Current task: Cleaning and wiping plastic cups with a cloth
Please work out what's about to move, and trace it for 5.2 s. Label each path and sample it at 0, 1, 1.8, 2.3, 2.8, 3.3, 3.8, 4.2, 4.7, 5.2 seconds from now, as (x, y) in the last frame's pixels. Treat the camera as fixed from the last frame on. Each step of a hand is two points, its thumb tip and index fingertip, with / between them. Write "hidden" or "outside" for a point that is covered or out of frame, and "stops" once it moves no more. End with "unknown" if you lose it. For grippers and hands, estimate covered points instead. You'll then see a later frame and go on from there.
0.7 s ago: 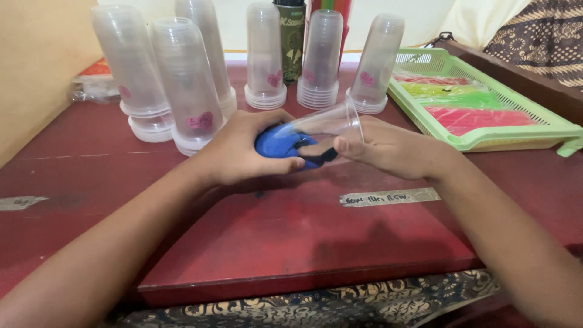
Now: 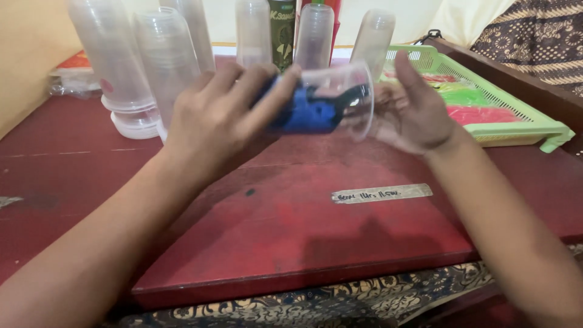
blue cloth with black trim: (305, 109) (348, 177) (354, 176) (315, 161) (312, 165) (310, 167) (311, 166) (311, 165) (304, 168) (304, 168)
clear plastic cup: (326, 100) (277, 53) (393, 49) (346, 51) outside (384, 18) (368, 43) stops
left hand: (272, 107)/(294, 72) (261, 88)/(248, 14) (337, 196)/(328, 182) (302, 177)/(322, 139) (303, 176)/(310, 155) (313, 184)/(315, 153) (313, 186)/(319, 152) (315, 187)/(320, 147) (299, 143)/(297, 86) (183, 38)/(147, 10)
right hand: (405, 55)/(331, 105) (346, 101)/(367, 50) (363, 78)/(403, 39) (327, 76)/outside outside (377, 33)/outside (391, 38)/(381, 8) (409, 33)/(384, 12) (376, 49)/outside (291, 100)/(290, 83)

